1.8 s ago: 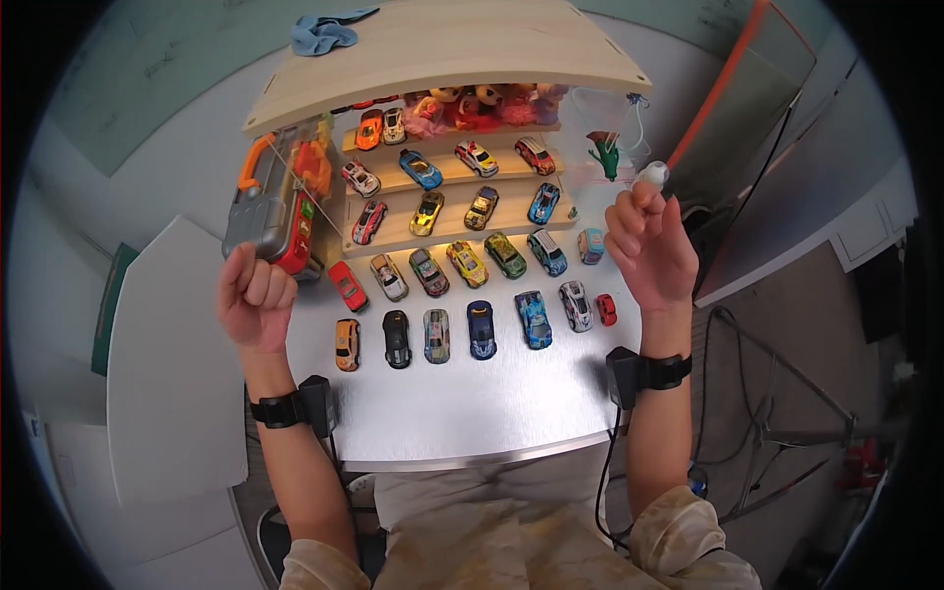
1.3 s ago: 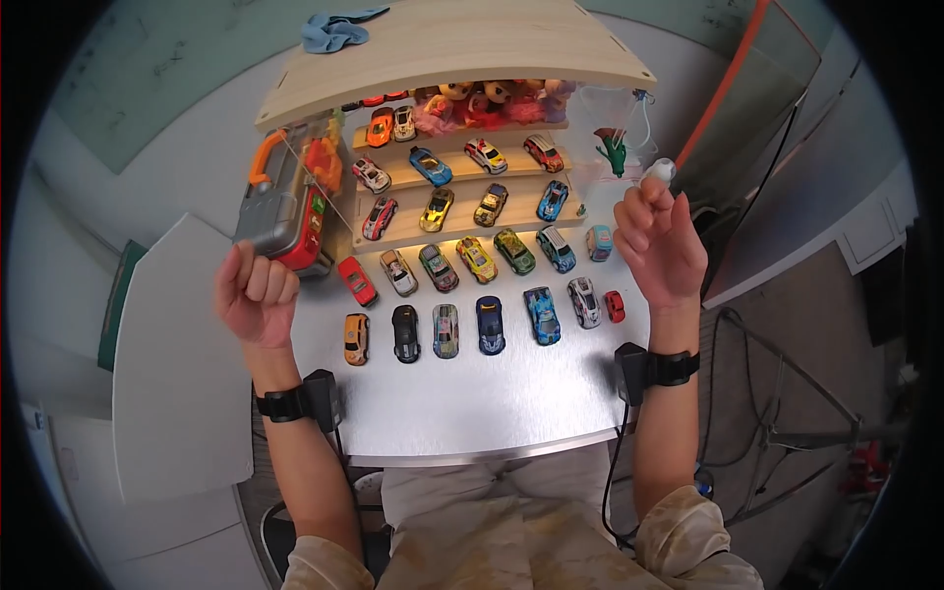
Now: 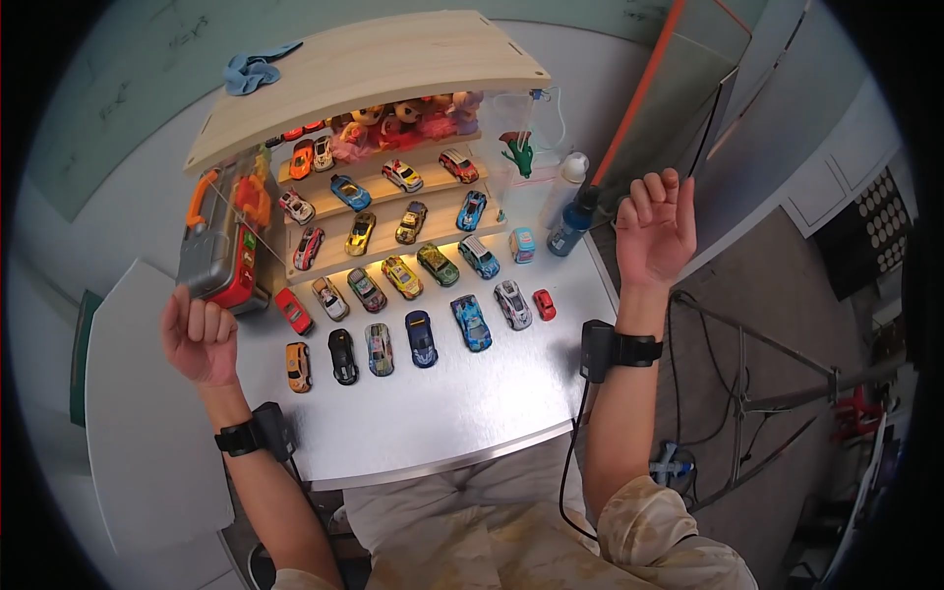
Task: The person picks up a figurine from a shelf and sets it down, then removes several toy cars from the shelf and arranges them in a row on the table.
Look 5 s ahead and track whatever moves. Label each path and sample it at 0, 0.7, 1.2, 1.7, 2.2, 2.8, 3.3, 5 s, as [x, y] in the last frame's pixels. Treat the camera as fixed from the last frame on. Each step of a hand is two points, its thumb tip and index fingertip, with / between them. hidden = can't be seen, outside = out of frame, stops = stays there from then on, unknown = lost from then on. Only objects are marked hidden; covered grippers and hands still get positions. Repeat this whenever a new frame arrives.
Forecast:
red toy car with white stripes: [316, 125] [316, 125] [316, 125] [316, 125] [316, 125] [316, 125] [298, 126] [415, 422]
right hand: [694, 186]/[672, 176] [667, 174]/[649, 174] [670, 173]/[648, 171] [599, 174]/[582, 167] [372, 248]/[378, 225] [290, 176]/[283, 141] [289, 153]/[291, 111] [421, 441]/[407, 424]

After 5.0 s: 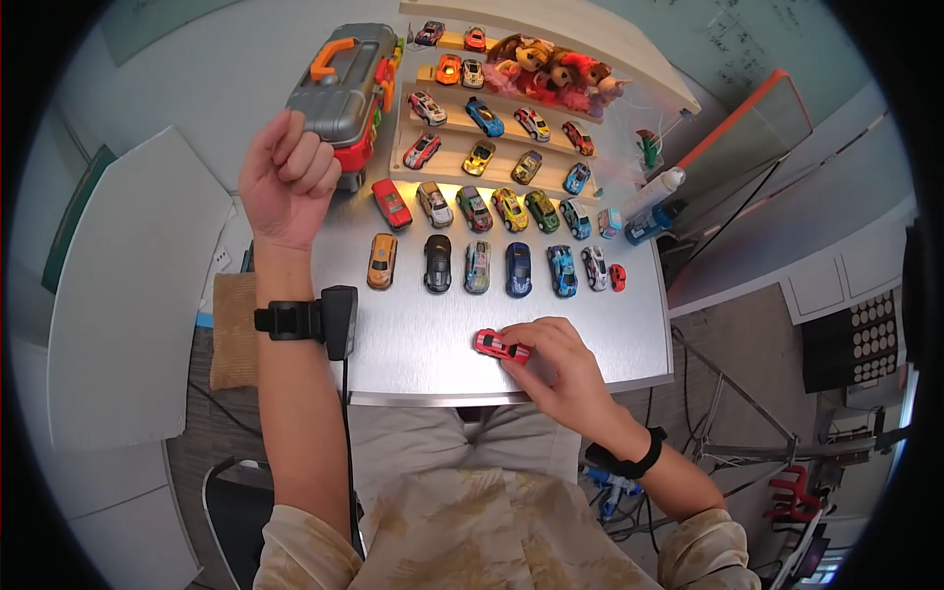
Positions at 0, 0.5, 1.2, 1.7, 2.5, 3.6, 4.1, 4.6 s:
red toy car with white stripes: [501, 347] [505, 337] [465, 350] [501, 352] [600, 340] [627, 334] [642, 326] [640, 279]
right hand: [514, 364]/[511, 341] [525, 371]/[512, 341] [472, 371]/[468, 339] [509, 369]/[507, 343] [612, 344]/[593, 332] [618, 357]/[621, 336] [634, 341]/[637, 312] [621, 302]/[624, 268]

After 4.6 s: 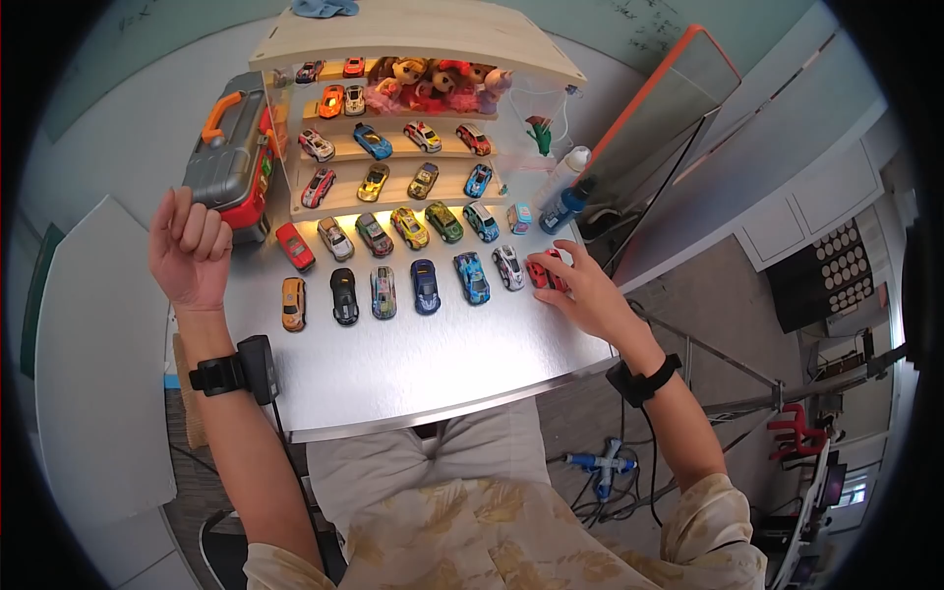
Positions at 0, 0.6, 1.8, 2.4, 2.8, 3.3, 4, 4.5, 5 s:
red toy car with white stripes: [556, 270] [557, 272] [538, 264] stops
tiny red toy car: [537, 273] hidden [597, 329] [597, 329] [597, 329] [597, 329] [597, 329] [597, 329] [593, 322]
right hand: [541, 296]/[538, 262] [560, 303]/[566, 277] [538, 289]/[533, 250] [525, 296]/[516, 244] [511, 297]/[503, 247] [508, 302]/[503, 250] [538, 295]/[532, 246] [575, 298]/[573, 262] [592, 337]/[587, 311]

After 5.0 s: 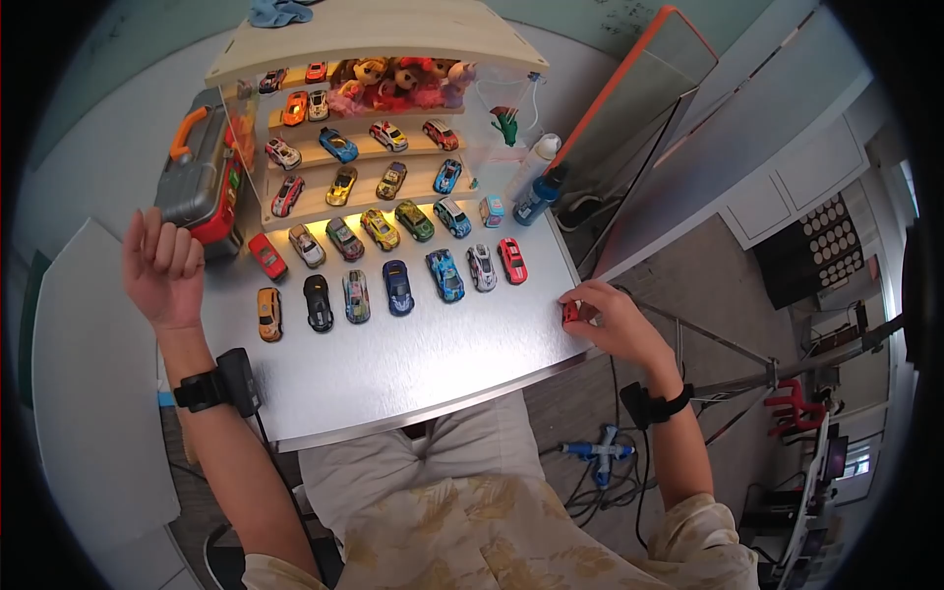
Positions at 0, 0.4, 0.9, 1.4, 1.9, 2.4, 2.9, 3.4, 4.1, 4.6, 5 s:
tiny red toy car: [571, 313] [546, 267] [538, 260] [545, 264] [541, 259] [537, 259] stops
right hand: [572, 328]/[566, 302] [548, 283]/[540, 257] [539, 275]/[531, 248] [547, 277]/[548, 254] [545, 276]/[535, 246] [540, 273]/[532, 240] [542, 263]/[533, 240] [485, 234]/[477, 217] [311, 128]/[307, 101] [316, 113]/[307, 97] [344, 115]/[345, 100]

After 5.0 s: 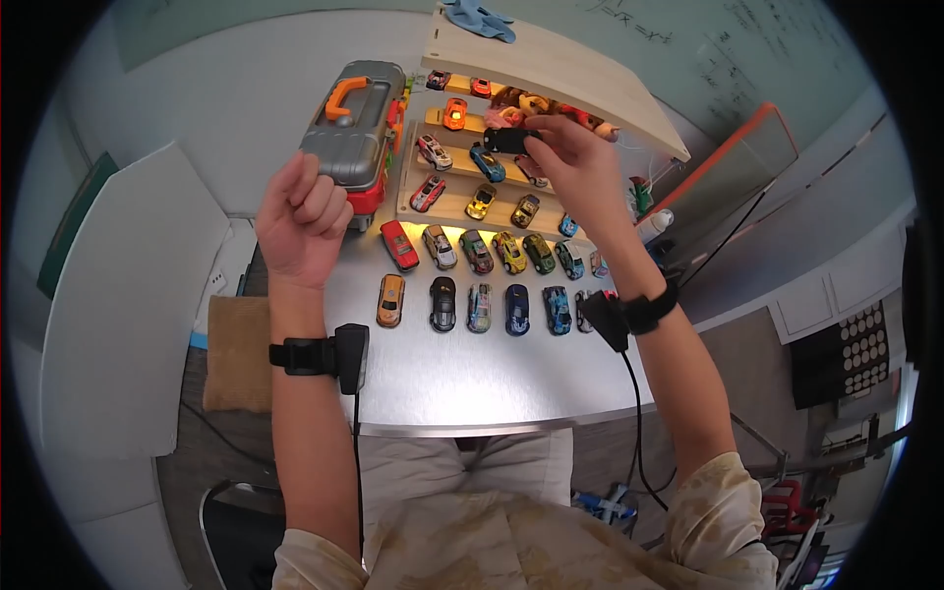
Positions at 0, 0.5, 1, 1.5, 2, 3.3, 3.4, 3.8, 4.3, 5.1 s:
silver toy sports car: [507, 140] [529, 371] [538, 377] stops
right hand: [530, 145]/[528, 131] [551, 390]/[551, 380] [544, 401]/[550, 381] [543, 414]/[544, 371] [536, 343]/[542, 291] [565, 342]/[562, 281] [562, 344]/[560, 283] [574, 340]/[575, 276] [592, 340]/[591, 283] [616, 338]/[615, 284]

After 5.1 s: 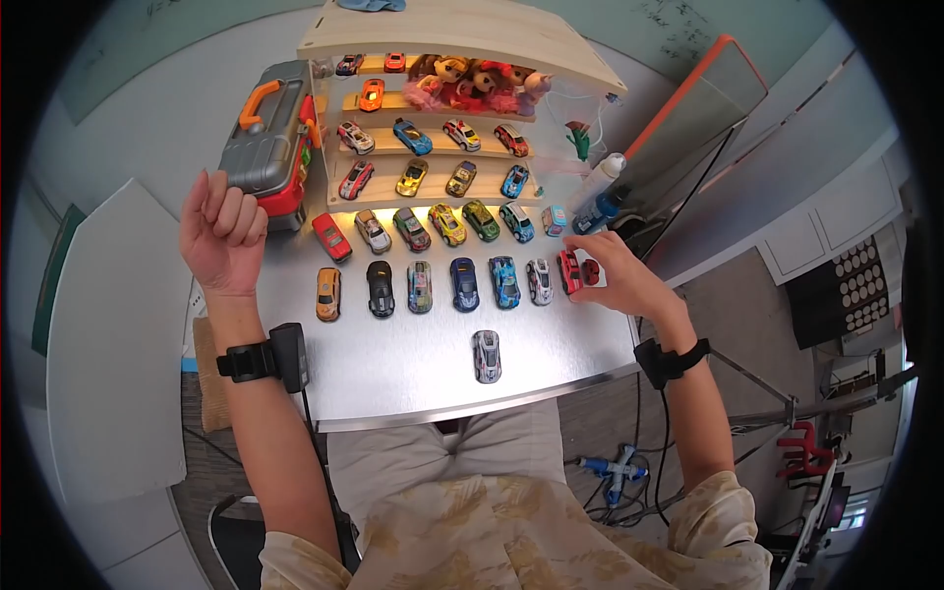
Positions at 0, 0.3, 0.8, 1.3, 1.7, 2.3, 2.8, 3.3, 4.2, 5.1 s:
silver toy sports car: [487, 355] [487, 355] [487, 355] [487, 355] [487, 355] [491, 370] [530, 374] [500, 370] [298, 294] [308, 296]
left hand: [201, 175]/[208, 216] [201, 175]/[206, 217] [201, 174]/[207, 218] [201, 175]/[208, 217] [204, 174]/[209, 217] [200, 175]/[207, 218] [512, 388]/[511, 352] [502, 408]/[512, 381] [306, 331]/[313, 272] [196, 283]/[199, 341]
right hand: [576, 300]/[567, 241] [574, 301]/[564, 244] [571, 291]/[567, 240] [561, 328]/[558, 299] [492, 396]/[483, 354] [485, 399]/[483, 349] [542, 347]/[532, 321] [543, 352]/[533, 330] [541, 352]/[530, 330] [540, 356]/[545, 361]

